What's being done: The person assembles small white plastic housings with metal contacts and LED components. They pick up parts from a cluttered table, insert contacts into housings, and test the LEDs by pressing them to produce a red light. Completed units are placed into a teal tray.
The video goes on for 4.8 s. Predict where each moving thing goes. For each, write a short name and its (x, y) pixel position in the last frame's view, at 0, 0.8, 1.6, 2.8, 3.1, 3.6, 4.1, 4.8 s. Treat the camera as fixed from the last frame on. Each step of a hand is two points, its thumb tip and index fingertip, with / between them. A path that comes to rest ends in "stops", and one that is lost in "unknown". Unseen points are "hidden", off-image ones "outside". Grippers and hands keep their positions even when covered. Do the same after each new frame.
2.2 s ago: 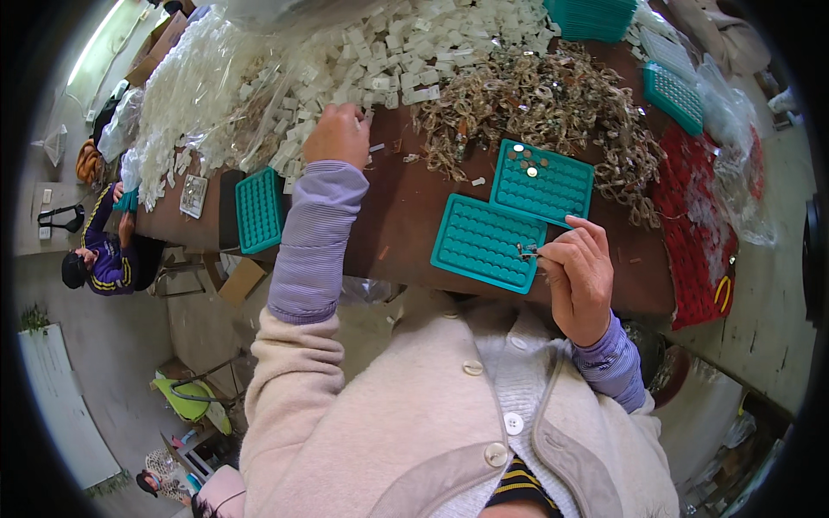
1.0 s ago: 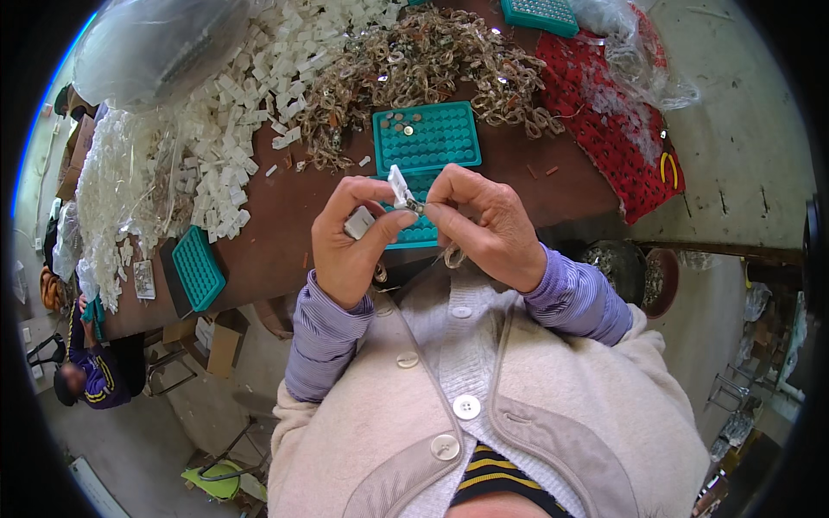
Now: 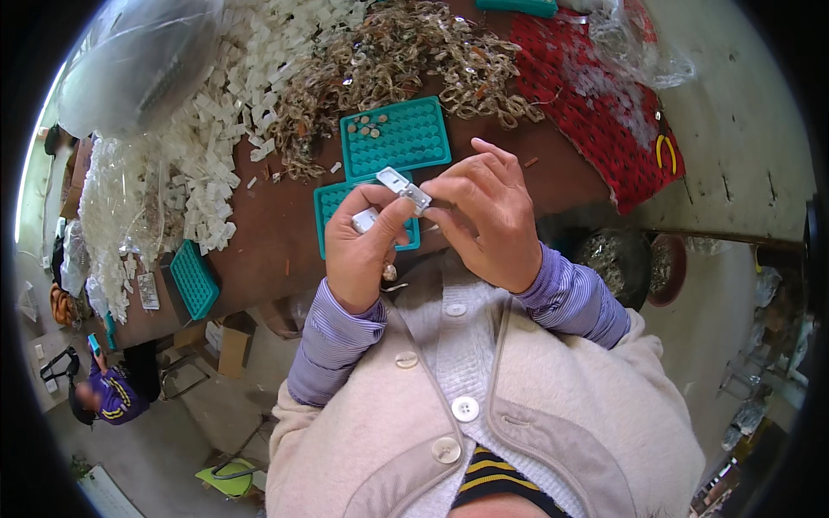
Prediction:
white plastic battery housing: (405, 190) (331, 156) (403, 156) (413, 169) (424, 185) (495, 173) (518, 150) (546, 173)
coiled LED wire with metal contact: hidden (369, 174) (420, 202) (422, 211) (435, 223) hidden hidden (577, 202)
bunch of assembled LED lights: (368, 225) (324, 219) (368, 213) (377, 214) (383, 239) (460, 218) (480, 177) (505, 198)
left hand: (405, 201)/(401, 199) (322, 170)/(338, 159) (403, 188)/(400, 162) (412, 189)/(415, 174) (416, 198)/(424, 185) (488, 176)/(488, 177) (519, 161)/(516, 138) (539, 177)/(541, 164)
right hand: (434, 206)/(444, 203) (390, 133)/(383, 127) (407, 182)/(402, 171) (436, 185)/(424, 160) (442, 170)/(445, 159) (503, 193)/(527, 191) (528, 166)/(540, 150) (551, 184)/(562, 165)

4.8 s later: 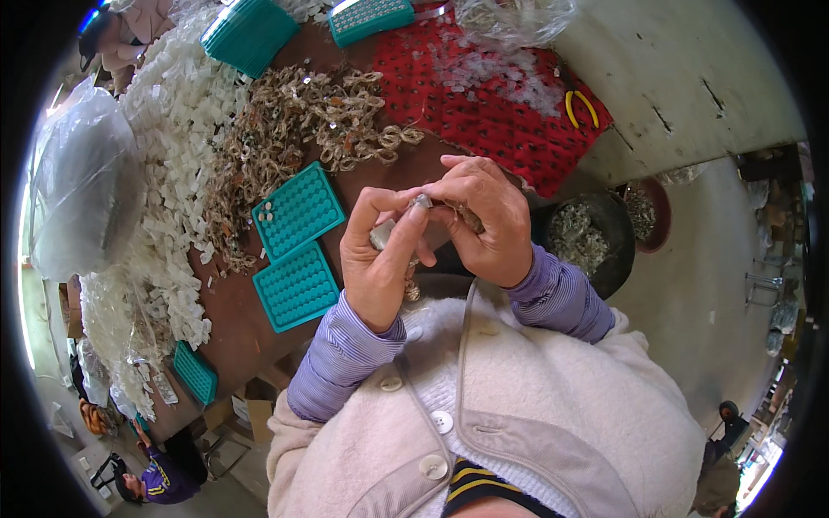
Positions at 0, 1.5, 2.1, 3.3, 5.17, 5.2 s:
white plastic battery housing: (422, 202) (418, 244) (394, 187) (382, 230) hidden hidden
coiled LED wire with metal contact: (466, 218) hidden (413, 178) (402, 245) hidden hidden
bunch of assembled LED lights: (389, 243) (386, 261) (365, 237) (346, 271) (300, 231) (300, 233)
left hand: (415, 210)/(418, 193) (425, 248)/(422, 240) (371, 186)/(386, 188) (382, 247)/(385, 223) (318, 208)/(307, 201) (317, 209)/(307, 203)
right hand: (435, 209)/(431, 190) (431, 262)/(417, 242) (443, 190)/(446, 155) (401, 226)/(399, 206) (365, 126)/(350, 117) (366, 121)/(351, 113)

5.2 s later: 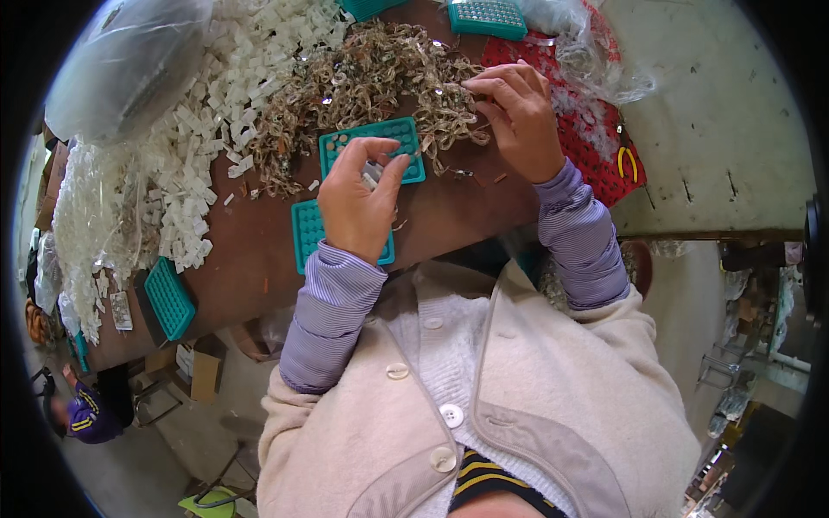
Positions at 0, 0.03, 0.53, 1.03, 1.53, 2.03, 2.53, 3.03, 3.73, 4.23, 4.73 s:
white plastic battery housing: hidden hidden hidden hidden hidden hidden hidden (353, 175) (348, 217) (393, 242) (377, 222)
coiled LED wire with metal contact: hidden hidden (469, 97) (518, 119) (503, 159) (427, 209) (392, 224) (397, 237) (402, 286) (423, 294) hidden
bunch of assembled LED lights: (373, 175) (372, 176) (383, 171) (468, 141) (456, 176) (361, 246) (341, 243) (321, 240) (314, 244) (360, 262) (363, 281)
left hand: (402, 159)/(392, 148) (401, 159)/(391, 150) (416, 158)/(404, 129) (501, 136)/(493, 118) (493, 152)/(494, 132) (375, 184)/(389, 195) (238, 178)/(230, 176) (357, 210)/(352, 191) (363, 247)/(338, 227) (411, 278)/(385, 250) (388, 238)/(381, 220)
right hand: (476, 105)/(468, 92) (480, 102)/(471, 89) (484, 97)/(486, 96) (536, 123)/(537, 129) (515, 167)/(516, 157) (428, 197)/(424, 197) (391, 197)/(385, 193) (381, 208)/(384, 203) (381, 249)/(386, 244) (425, 277)/(419, 268) (419, 238)/(427, 232)

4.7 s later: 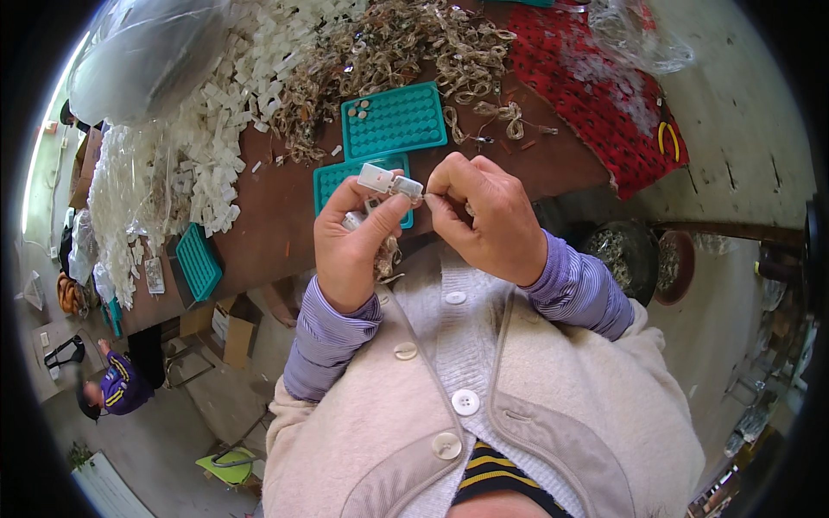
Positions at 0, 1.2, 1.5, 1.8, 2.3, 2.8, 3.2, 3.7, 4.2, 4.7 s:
white plastic battery housing: (392, 184) (316, 138) (331, 137) (371, 134) (315, 137) (352, 139) (387, 140) (420, 159) (521, 145) (488, 131)
coiled LED wire with metal contact: hidden (364, 160) (376, 165) (403, 184) (342, 179) (377, 188) (403, 190) (440, 197) (549, 186) (520, 145)
bunch of assembled LED lights: (376, 243) (324, 205) (335, 215) (355, 198) (318, 203) (338, 200) (362, 201) (387, 220) (484, 191) (455, 177)
left hand: (403, 200)/(397, 182) (298, 157)/(325, 140) (327, 163)/(335, 143) (383, 171)/(370, 140) (312, 156)/(322, 143) (361, 164)/(355, 145) (390, 163)/(391, 149) (410, 170)/(418, 159) (515, 148)/(514, 151) (480, 132)/(486, 119)
right hand: (435, 202)/(441, 195) (368, 111)/(365, 106) (353, 141)/(354, 132) (388, 155)/(374, 137) (371, 107)/(365, 104) (354, 152)/(354, 139) (407, 153)/(390, 138) (433, 154)/(443, 142) (527, 167)/(542, 151) (602, 95)/(607, 97)

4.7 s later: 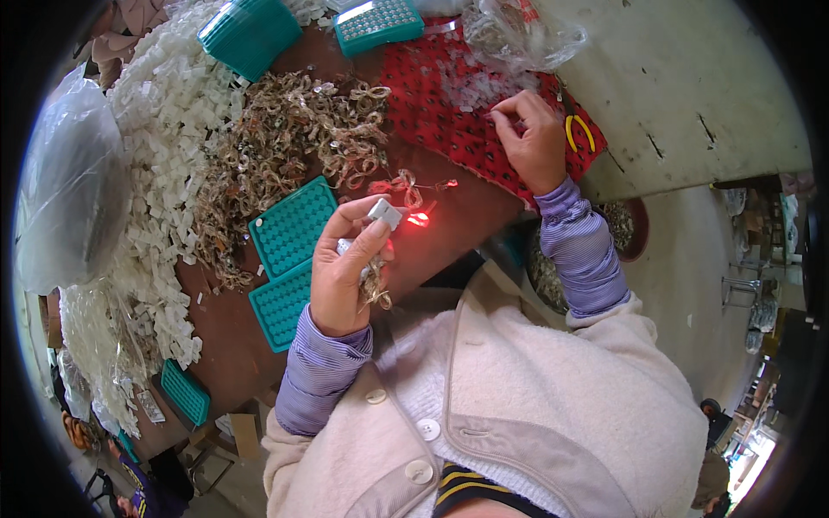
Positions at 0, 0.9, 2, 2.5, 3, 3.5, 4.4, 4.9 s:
white plastic battery housing: (385, 215) (428, 216) (401, 255) (380, 260) (361, 264) (313, 269) (178, 276) (232, 299)
coiled LED wire with metal contact: (420, 218) (448, 245) (418, 301) hidden hidden hidden hidden hidden
coiled LED wire with metal contact: (405, 186) (405, 186) (405, 186) (410, 186) (375, 229) (337, 225) (362, 212) (306, 276)
bunch of assembled LED lights: (368, 273) (398, 272) (378, 308) (375, 298) (350, 264) (303, 268) (200, 292) (246, 312)
left hand: (376, 222)/(380, 201) (424, 228)/(427, 199) (395, 266)/(399, 260) (343, 234)/(376, 258) (371, 238)/(363, 226) (333, 237)/(320, 228) (191, 265)/(185, 267) (257, 281)/(235, 260)
right hand: (496, 116)/(501, 115) (451, 181)/(439, 168) (415, 259)/(414, 252) (459, 175)/(460, 171) (378, 225)/(378, 205) (340, 230)/(338, 217) (345, 190)/(336, 184) (285, 268)/(284, 264)

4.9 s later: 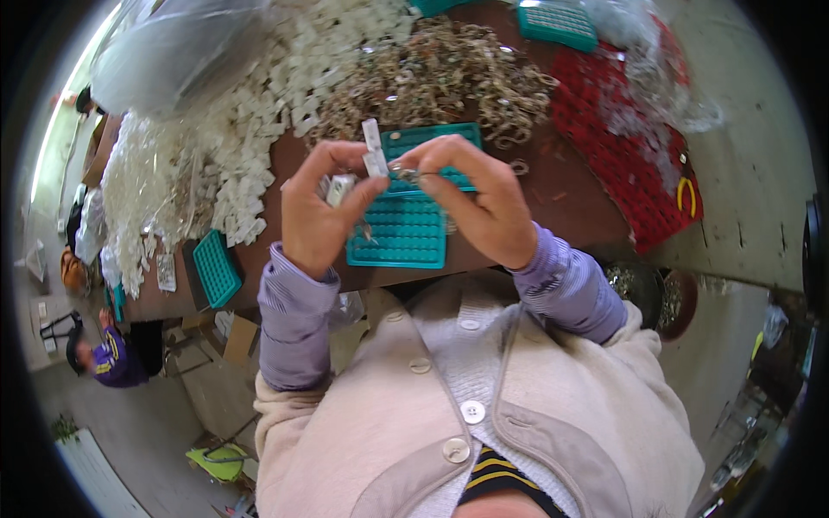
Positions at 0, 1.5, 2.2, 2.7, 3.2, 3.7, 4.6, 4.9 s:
white plastic battery housing: (339, 190) (370, 221) (327, 224) (331, 215) (349, 217) (309, 217) (238, 252) (240, 248)
white plastic battery housing: (374, 150) (407, 187) (353, 184) (354, 173) (379, 172) (329, 171) (242, 206) (246, 202)
coiled LED wire with metal contact: (434, 201) hidden (386, 227) (379, 225) (401, 226) (378, 213) (305, 233) (312, 228)
bunch of assembled LED lights: (347, 210) (384, 239) (351, 260) (356, 250) (376, 254) (343, 252) (279, 278) (282, 274)
teal plastic battery tray: (431, 153) (431, 153) (431, 153) (431, 153) (431, 153) (435, 158) (389, 225) (387, 231)
silver button battery: (395, 136) (395, 136) (395, 136) (388, 158) (379, 185) hidden hidden hidden
left hand: (374, 185)/(362, 155) (415, 212)/(402, 202) (351, 201)/(360, 193) (349, 193)/(361, 178) (375, 199)/(376, 177) (331, 195)/(339, 172) (243, 234)/(254, 200) (248, 227)/(259, 192)
right hand: (425, 181)/(427, 177) (440, 206)/(446, 203) (391, 181)/(386, 162) (410, 146)/(404, 138) (396, 188)/(393, 176) (466, 192)/(443, 126) (431, 260)/(415, 209) (421, 270)/(414, 220)

